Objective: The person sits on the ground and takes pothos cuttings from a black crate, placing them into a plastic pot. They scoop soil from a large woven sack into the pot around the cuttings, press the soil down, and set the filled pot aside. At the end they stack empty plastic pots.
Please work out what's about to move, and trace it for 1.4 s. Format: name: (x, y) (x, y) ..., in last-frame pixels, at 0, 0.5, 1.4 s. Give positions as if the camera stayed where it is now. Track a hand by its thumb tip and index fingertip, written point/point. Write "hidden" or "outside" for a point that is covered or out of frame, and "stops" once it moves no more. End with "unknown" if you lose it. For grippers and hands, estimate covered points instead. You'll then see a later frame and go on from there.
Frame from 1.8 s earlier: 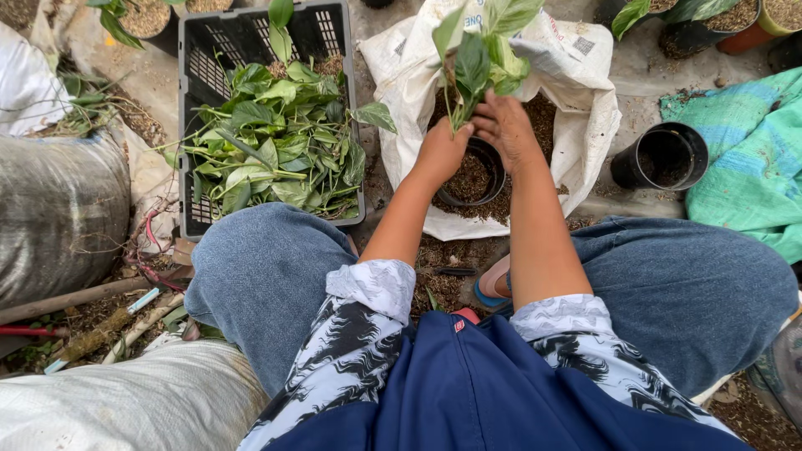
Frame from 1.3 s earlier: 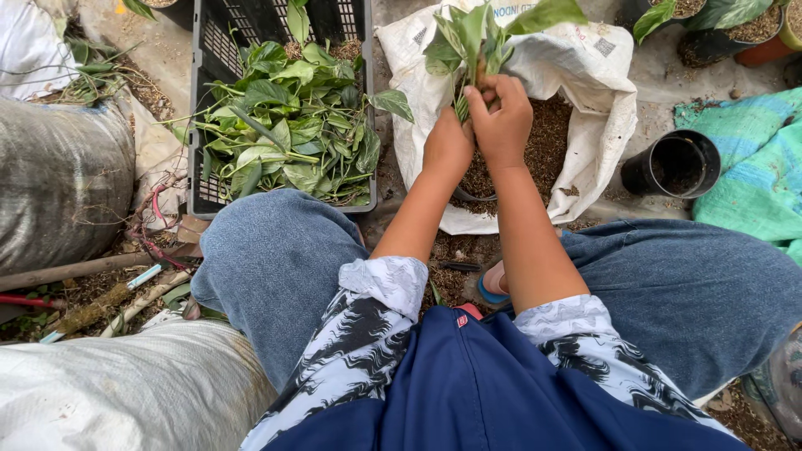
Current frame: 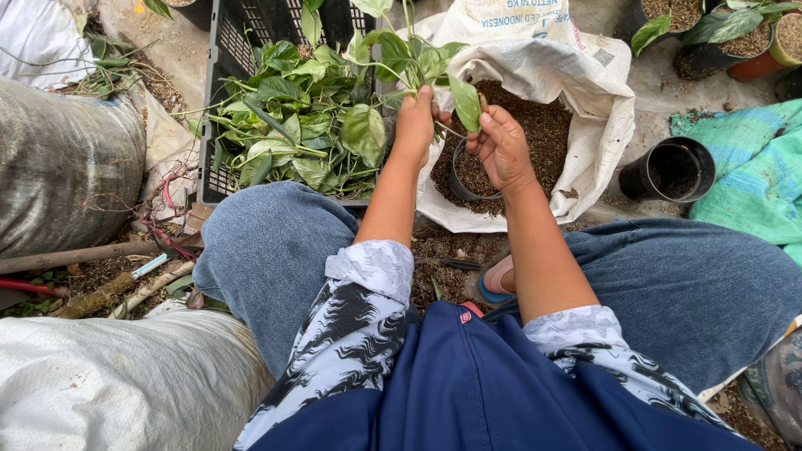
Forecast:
bunch of variegated pothos cuttings: (407, 65) (385, 58) (493, 145)
single small pothos cutting: (465, 105) (435, 290) (435, 290)
left hand: (426, 84)/(433, 99) (418, 70)/(425, 81) (469, 176)/(463, 172)
right hand: (482, 113)/(473, 113) (452, 262)/(450, 265) (493, 132)/(487, 135)

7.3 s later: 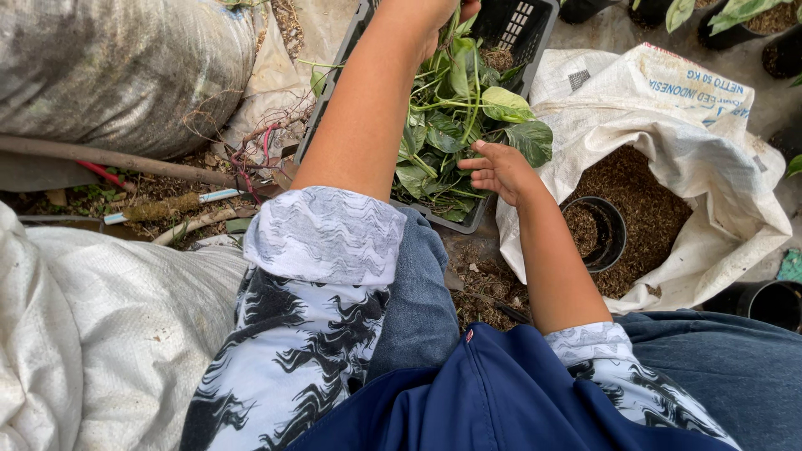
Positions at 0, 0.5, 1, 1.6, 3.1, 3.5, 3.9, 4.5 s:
bunch of variegated pothos cuttings: hidden (644, 67) (686, 216) (639, 206) (600, 164) (610, 169) (595, 183) (572, 215)
right hand: (479, 140)/(472, 145) (616, 192)/(594, 182) (657, 243)/(641, 235) (625, 219)/(636, 205) (636, 250)/(640, 231) (608, 245)/(597, 219) (610, 243)/(653, 207) (604, 239)/(614, 226)

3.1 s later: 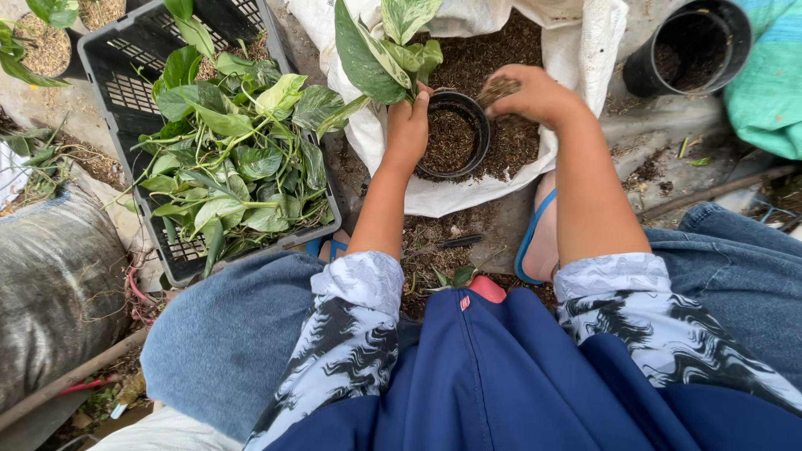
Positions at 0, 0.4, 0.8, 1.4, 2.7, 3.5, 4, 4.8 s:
bunch of variegated pothos cuttings: (391, 60) (394, 62) (405, 78) (423, 117) (423, 101) (421, 121) (422, 85) (429, 95)
left hand: (426, 88)/(429, 89) (433, 85)/(437, 85) (447, 93)/(448, 90) (460, 123)/(448, 106) (462, 116)/(447, 99) (407, 129)/(425, 109) (454, 95)/(442, 81) (457, 107)/(448, 86)
right hand: (473, 114)/(468, 91) (440, 134)/(417, 117) (432, 135)/(439, 71) (443, 126)/(441, 107) (451, 134)/(435, 114) (452, 94)/(449, 49) (461, 94)/(469, 74) (473, 124)/(459, 117)

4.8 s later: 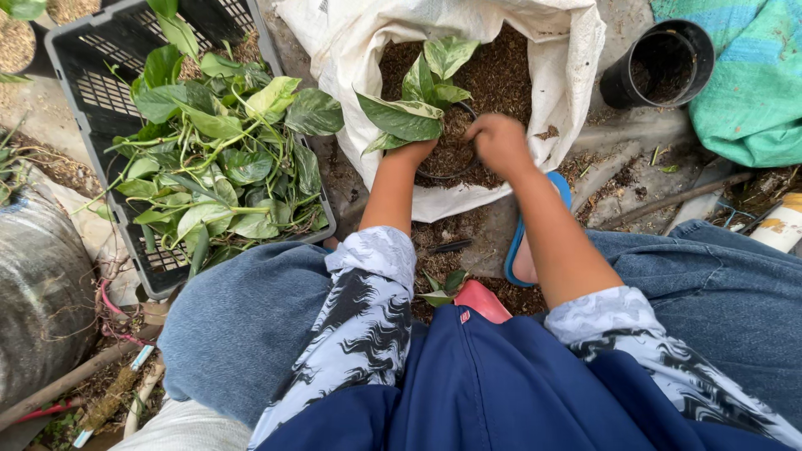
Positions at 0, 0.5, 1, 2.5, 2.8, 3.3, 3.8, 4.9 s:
bunch of variegated pothos cuttings: (419, 100) (406, 105) (409, 97) (449, 85) (464, 77) (489, 102) (497, 135) (483, 132)
left hand: (446, 112)/(437, 92) (439, 121)/(424, 109) (441, 110)/(431, 98) (475, 122)/(439, 79) (462, 105)/(441, 65) (470, 131)/(474, 86) (488, 152)/(492, 110) (480, 149)/(478, 107)
right hand: (466, 128)/(452, 121) (470, 159)/(472, 131) (444, 113)/(442, 97) (428, 107)/(428, 90) (431, 122)/(428, 91) (470, 140)/(470, 97) (462, 102)/(459, 92) (426, 107)/(406, 75)

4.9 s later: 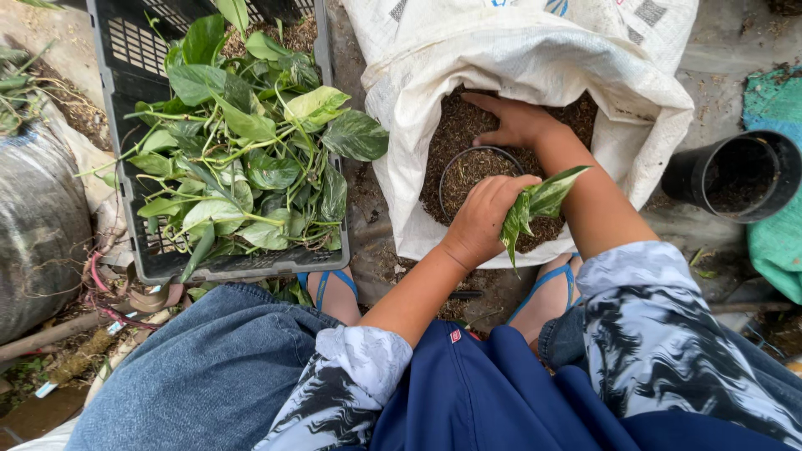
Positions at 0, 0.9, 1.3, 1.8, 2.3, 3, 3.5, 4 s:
bunch of variegated pothos cuttings: (533, 203) (539, 223) (535, 212) (526, 182) (500, 145) (513, 133) (511, 137) (515, 151)
left hand: (523, 217)/(535, 179) (538, 231)/(548, 196) (525, 224)/(538, 188) (500, 201)/(513, 162) (478, 165)/(476, 121) (498, 146)/(496, 98) (490, 151)/(491, 109) (492, 167)/(494, 122)
right hand: (475, 143)/(462, 101) (491, 166)/(476, 144) (477, 143)/(467, 162) (513, 174)/(526, 147) (520, 195)/(524, 174) (487, 210)/(516, 173) (463, 215)/(503, 168) (469, 200)/(482, 155)

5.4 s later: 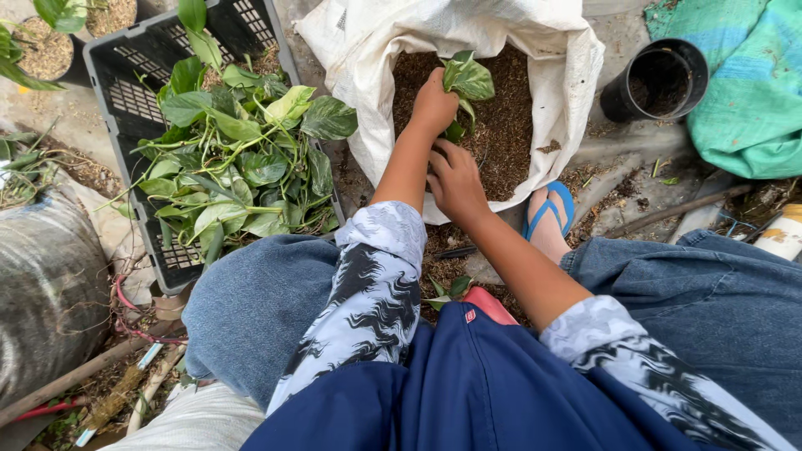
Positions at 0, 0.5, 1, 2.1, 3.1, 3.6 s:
bunch of variegated pothos cuttings: (466, 83) (462, 89) (457, 96) (445, 110) (440, 133) (470, 128)
small black plastic pot: (445, 150) (445, 150) (445, 150) (445, 150) (447, 160) (487, 119)
left hand: (456, 89)/(454, 62) (454, 100)/(447, 66) (447, 111)/(440, 72) (463, 179)/(426, 131) (438, 175)/(403, 156) (454, 134)/(453, 145)
right hand: (421, 169)/(419, 140) (404, 192)/(421, 146) (433, 151)/(451, 117) (433, 137)/(436, 124) (468, 162)/(469, 147) (514, 101)/(529, 74)

